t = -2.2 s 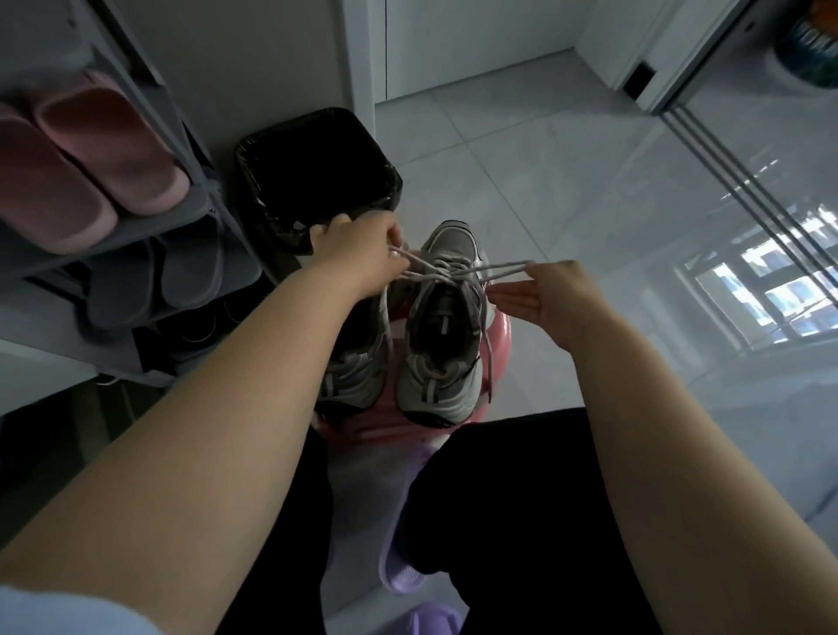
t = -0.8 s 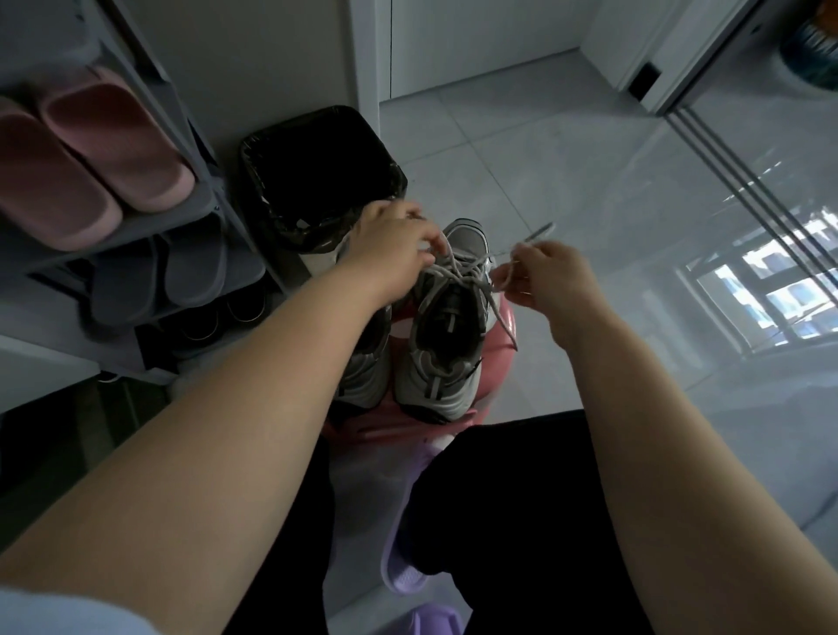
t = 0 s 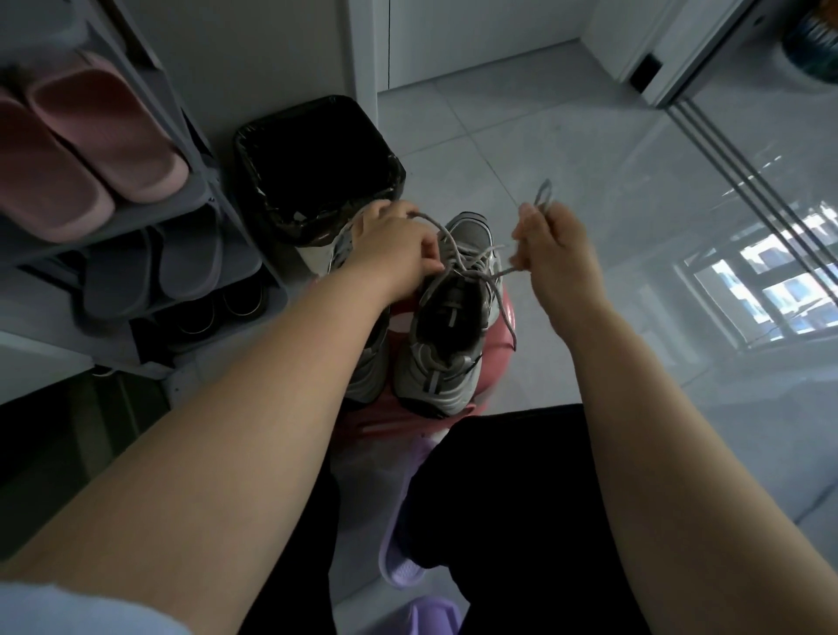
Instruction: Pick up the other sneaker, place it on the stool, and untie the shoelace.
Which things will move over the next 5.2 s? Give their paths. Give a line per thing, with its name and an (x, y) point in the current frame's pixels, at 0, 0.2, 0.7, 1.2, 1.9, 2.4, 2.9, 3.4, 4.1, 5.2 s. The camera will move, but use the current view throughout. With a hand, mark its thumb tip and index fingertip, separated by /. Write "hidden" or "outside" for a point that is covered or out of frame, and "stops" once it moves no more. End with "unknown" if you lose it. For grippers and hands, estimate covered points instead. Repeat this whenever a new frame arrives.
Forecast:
light grey shoelace: (463, 268) (460, 262) (458, 260) (449, 258) (432, 245) (462, 262) stops
left hand: (443, 260)/(437, 259) (417, 239)/(415, 241) (422, 229)/(418, 221) (348, 174)/(377, 148) (348, 145)/(364, 149) (434, 247)/(453, 240) (451, 253)/(448, 254) (440, 249)/(453, 246) (446, 260)/(446, 258) (412, 228)/(409, 203)
right hand: (525, 207)/(520, 233) (537, 226)/(534, 249) (468, 292)/(485, 280) (473, 292)/(475, 255) (475, 293)/(473, 257) (478, 277)/(493, 271) (474, 256)/(479, 268) (478, 257)/(473, 266) (475, 257)/(480, 262) (521, 228)/(509, 260)

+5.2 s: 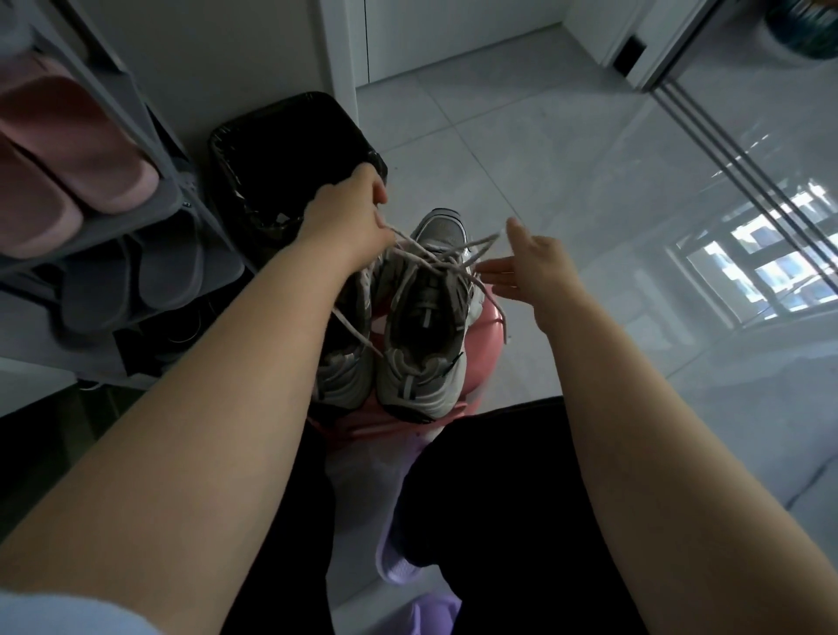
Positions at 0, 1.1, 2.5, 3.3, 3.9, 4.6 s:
light grey shoelace: (443, 261) (438, 259) (458, 266) (433, 255) (443, 255) (432, 247)
left hand: (392, 227)/(387, 201) (384, 197)/(389, 209) (416, 257)/(424, 257) (264, 160)/(287, 155) (424, 248)/(417, 254) (357, 173)/(367, 173)
right hand: (503, 222)/(493, 256) (472, 240)/(468, 270) (548, 201)/(539, 208) (511, 218)/(506, 215) (463, 257)/(464, 265) (456, 255)/(453, 242)

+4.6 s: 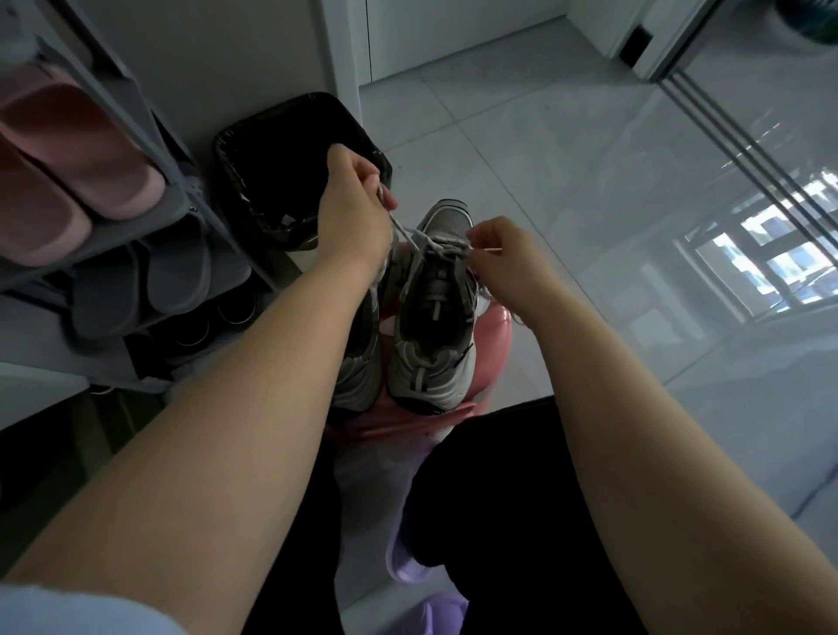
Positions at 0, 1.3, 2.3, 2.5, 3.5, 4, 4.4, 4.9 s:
light grey shoelace: (439, 247) (444, 252) (457, 249) (451, 250) (445, 246) stops
left hand: (362, 174)/(372, 174) (432, 238)/(429, 243) (431, 232)/(430, 230) (432, 243)/(432, 228) (420, 223)/(409, 205) (410, 229)/(414, 232) (430, 241)/(427, 240) (414, 235)/(416, 230)
right hand: (463, 255)/(460, 242) (462, 244)/(462, 251) (477, 226)/(472, 254) (464, 248)/(471, 260) (505, 219)/(489, 244) (506, 218)/(489, 239) (456, 244)/(459, 252) (468, 250)/(468, 256)

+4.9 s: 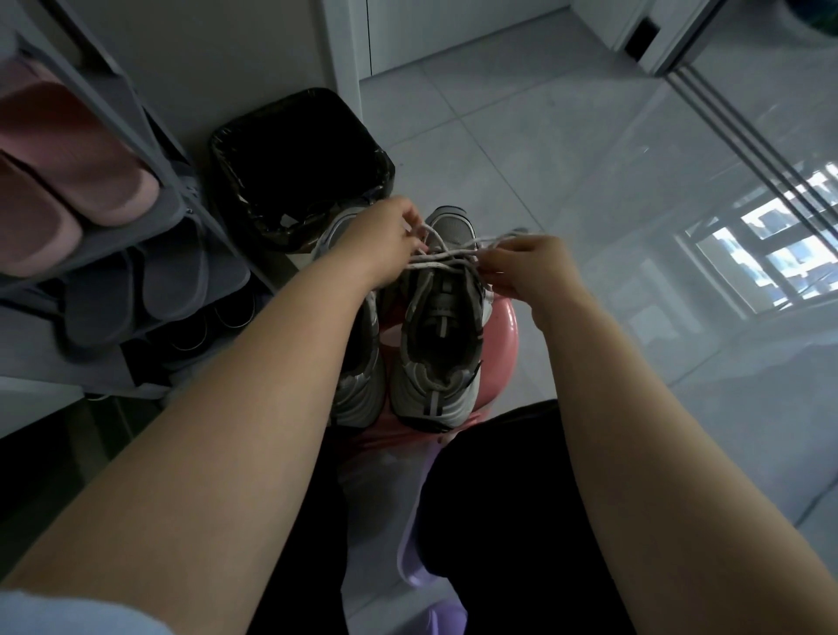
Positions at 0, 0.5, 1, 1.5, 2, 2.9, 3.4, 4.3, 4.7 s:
light grey shoelace: (453, 253) (449, 250) (454, 255) (456, 251) (444, 251) (439, 246) (429, 245) (420, 234) (441, 242)
left hand: (421, 241)/(423, 235) (403, 197)/(409, 218) (421, 202)/(402, 190) (407, 221)/(406, 236) (387, 185)/(389, 191) (400, 198)/(394, 195) (370, 144)/(363, 169) (365, 105)/(377, 120) (429, 248)/(430, 245)
right hand: (478, 257)/(477, 262) (484, 233)/(482, 250) (520, 224)/(504, 237) (555, 216)/(544, 226) (505, 236)/(499, 245) (475, 239)/(482, 256) (492, 246)/(496, 255) (468, 254)/(481, 263) (440, 266)/(463, 224)

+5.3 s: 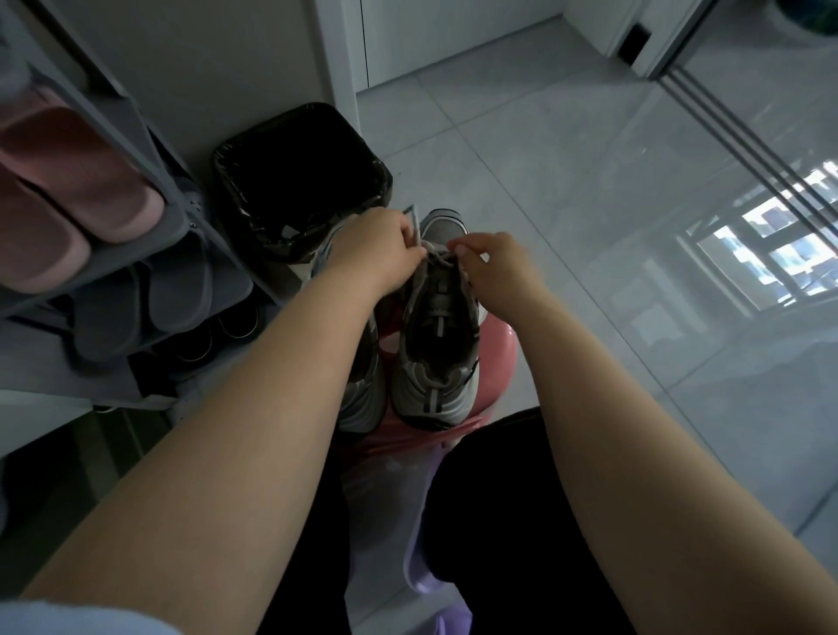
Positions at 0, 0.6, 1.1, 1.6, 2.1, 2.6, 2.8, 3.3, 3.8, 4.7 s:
light grey shoelace: (439, 253) (446, 243) (502, 168) (489, 185) (447, 218) (420, 204) (420, 211) (474, 230) (446, 255) (441, 254)
left hand: (425, 240)/(412, 242) (445, 282)/(434, 212) (440, 288)/(433, 240) (491, 234)/(487, 224) (441, 201)/(455, 227) (376, 112)/(401, 135) (390, 139)/(408, 153) (418, 243)/(421, 246) (394, 197)/(394, 205) (422, 246)/(421, 245)
right hand: (459, 245)/(445, 243) (456, 228)/(457, 232) outside/(531, 16) (499, 121)/(481, 90) (456, 258)/(449, 246) (460, 244)/(462, 247) (457, 243)/(454, 246) (522, 149)/(515, 154) (486, 240)/(473, 247) (476, 219)/(481, 234)

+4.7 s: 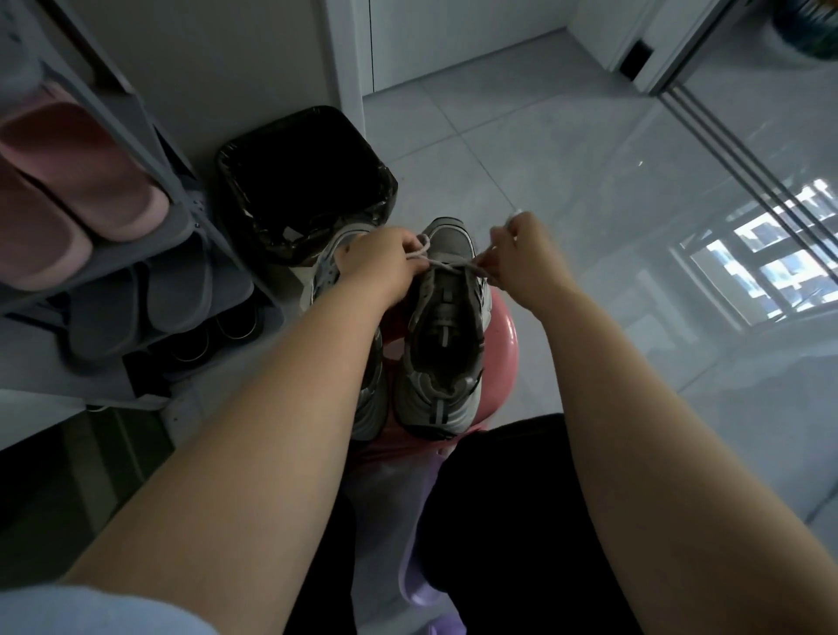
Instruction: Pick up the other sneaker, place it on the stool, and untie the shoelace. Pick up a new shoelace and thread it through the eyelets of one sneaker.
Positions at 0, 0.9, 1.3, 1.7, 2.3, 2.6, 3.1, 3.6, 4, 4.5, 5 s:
light grey shoelace: (448, 263) (436, 260) (440, 250) (448, 246) (440, 209) (429, 190) (279, 3) outside (175, 171) hidden hidden
left hand: (428, 255)/(428, 253) (356, 160)/(371, 169) (434, 219)/(423, 204) (458, 285)/(442, 212) (434, 191)/(448, 194) (431, 188)/(420, 117) (209, 159)/(182, 77) (162, 241)/(153, 195) (147, 238)/(147, 201) outside outside
right hand: (484, 230)/(488, 245) (502, 251)/(492, 269) (471, 236)/(483, 242) (510, 225)/(510, 230) (441, 222)/(437, 209) (432, 206)/(436, 160) outside outside (221, 54)/outside outside unknown

